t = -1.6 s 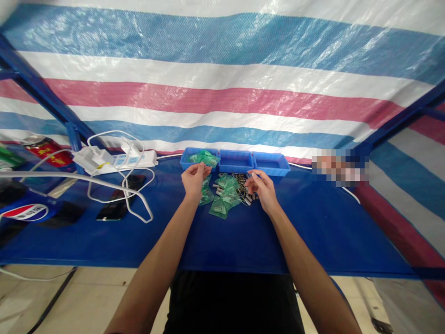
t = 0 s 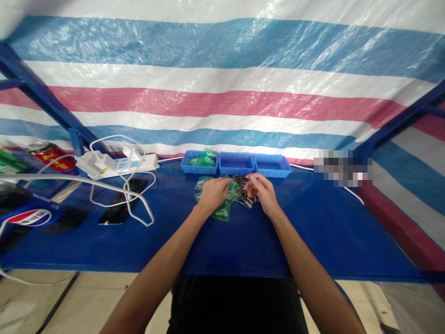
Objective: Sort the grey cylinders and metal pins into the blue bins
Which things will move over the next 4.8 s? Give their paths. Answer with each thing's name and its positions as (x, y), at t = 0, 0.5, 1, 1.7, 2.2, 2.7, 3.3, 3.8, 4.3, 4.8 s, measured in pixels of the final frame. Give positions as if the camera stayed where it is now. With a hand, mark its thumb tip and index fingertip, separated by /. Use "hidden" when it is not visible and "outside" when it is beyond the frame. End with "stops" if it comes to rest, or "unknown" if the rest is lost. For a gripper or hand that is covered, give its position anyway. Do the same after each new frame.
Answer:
small green plastic bag: (232, 193) (232, 192) (238, 189) (241, 190) (207, 161) stops
small green plastic bag: (202, 184) (202, 184) (202, 184) (202, 184) (206, 184) (209, 185) (214, 180) (237, 185) (239, 186) (230, 172)
left hand: (229, 185)/(234, 183) (232, 186)/(237, 180) (236, 177)/(235, 173) (242, 193)/(235, 202) (208, 164)/(211, 169) (214, 187)/(215, 177) (217, 177)/(220, 167) (238, 186)/(235, 181) (238, 188)/(234, 196) (230, 178)/(228, 187)
right hand: (251, 177)/(247, 178) (252, 177)/(247, 178) (246, 182)/(243, 183) (247, 181)/(251, 194) (255, 174)/(247, 186) (255, 174)/(248, 186) (247, 179)/(245, 185) (243, 185)/(244, 190) (244, 184)/(246, 190) (252, 177)/(246, 185)

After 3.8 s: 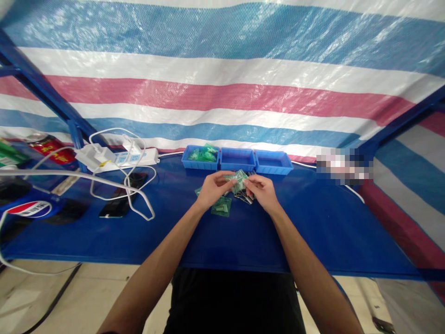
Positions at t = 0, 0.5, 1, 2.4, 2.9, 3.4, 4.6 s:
small green plastic bag: (238, 181) (241, 181) (232, 168) (209, 152) (209, 152) (209, 152) hidden
small green plastic bag: (199, 191) (199, 191) hidden (215, 179) (236, 184) (240, 181) (205, 154)
left hand: (239, 182)/(236, 177) (240, 184)/(234, 191) (231, 174)/(229, 183) (222, 171)/(224, 167) (238, 181)/(233, 176) (242, 185)/(236, 190) (217, 167)/(217, 160)
right hand: (244, 181)/(245, 186) (245, 180)/(247, 186) (253, 173)/(247, 181) (244, 179)/(242, 184) (242, 182)/(243, 187) (248, 177)/(248, 184) (254, 172)/(248, 180)

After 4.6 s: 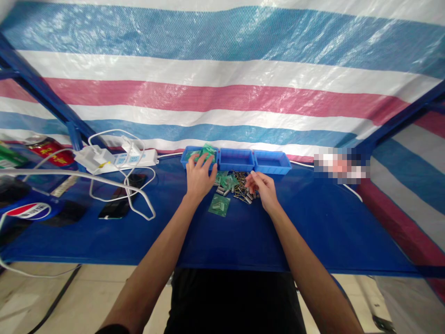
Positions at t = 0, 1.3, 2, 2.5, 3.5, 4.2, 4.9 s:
small green plastic bag: (219, 205) (229, 181) (237, 181) (237, 180) (205, 154) stops
small green plastic bag: (222, 177) (222, 177) (222, 177) (222, 177) (217, 178) (227, 174) (237, 179)
left hand: (216, 167)/(216, 160) (228, 181)/(225, 174) (239, 188)/(234, 193) (238, 187)/(234, 193) (225, 178)/(220, 170) (225, 174)/(223, 170) (241, 191)/(235, 194)
right hand: (252, 172)/(246, 180) (244, 178)/(243, 181) (243, 181)/(248, 192) (243, 179)/(245, 186) (252, 172)/(246, 180) (249, 174)/(245, 180) (242, 181)/(245, 191)

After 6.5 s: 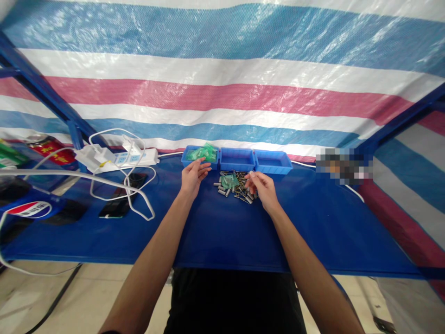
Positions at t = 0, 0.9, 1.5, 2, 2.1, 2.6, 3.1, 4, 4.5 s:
small green plastic bag: (229, 182) (230, 180) (232, 177) (237, 176) (237, 178) (208, 156) (204, 154) stops
left hand: (201, 158)/(205, 159) (231, 183)/(234, 177) (227, 172)/(228, 169) (238, 183)/(235, 188) (239, 183)/(236, 190) (214, 161)/(213, 171) (202, 160)/(202, 165) (223, 180)/(227, 180) (222, 181)/(225, 182)
right hand: (250, 173)/(245, 179) (249, 173)/(245, 179) (240, 184)/(239, 181) (244, 180)/(247, 188) (244, 181)/(247, 189) (248, 175)/(244, 182) (249, 175)/(245, 182) unknown

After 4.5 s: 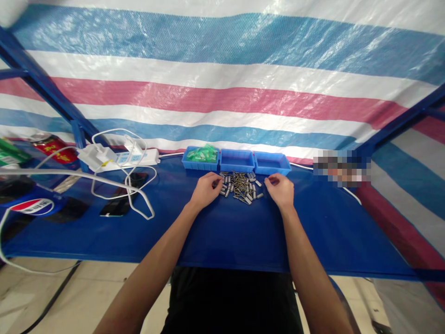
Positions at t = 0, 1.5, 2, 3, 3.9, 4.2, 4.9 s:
small grey cylinder: (269, 180) (243, 176) (234, 162) (225, 158) stops
small grey cylinder: hidden hidden hidden (263, 181) (250, 180) (248, 178) (236, 161)
left hand: (222, 181)/(225, 182) (240, 177)/(240, 175) (233, 162)/(235, 158) (239, 180)/(247, 177) (252, 183)/(250, 181) (249, 179)/(246, 178) (235, 168)/(235, 167)
right hand: (267, 178)/(268, 180) (248, 176)/(245, 180) (260, 180)/(256, 174) (264, 181)/(263, 180) (253, 177)/(251, 180) (253, 175)/(250, 180) (258, 185)/(258, 180)

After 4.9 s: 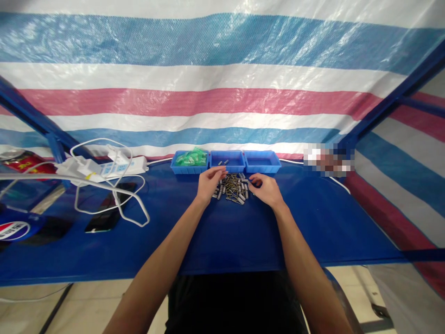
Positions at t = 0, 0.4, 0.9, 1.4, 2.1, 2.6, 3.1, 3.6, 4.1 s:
small grey cylinder: (250, 183) (250, 183) (245, 176) (239, 182) (226, 172) (217, 162) stops
small grey cylinder: hidden (254, 193) (254, 193) (254, 193) (254, 193) (254, 193) (250, 186) (244, 177) (238, 182)
left hand: (224, 170)/(225, 168) (223, 174)/(227, 173) (230, 178)/(233, 174) (240, 186)/(240, 180) (227, 170)/(225, 170) (224, 171)/(226, 170) (230, 174)/(232, 174) (233, 177)/(234, 174) (242, 187)/(241, 181)
right hand: (250, 185)/(249, 180) (251, 185)/(251, 182) (248, 178)/(249, 176) (242, 179)/(242, 179) (242, 178)/(243, 184) (251, 194)/(251, 185) (251, 190)/(250, 186) (249, 180)/(250, 178) (242, 180)/(242, 179)

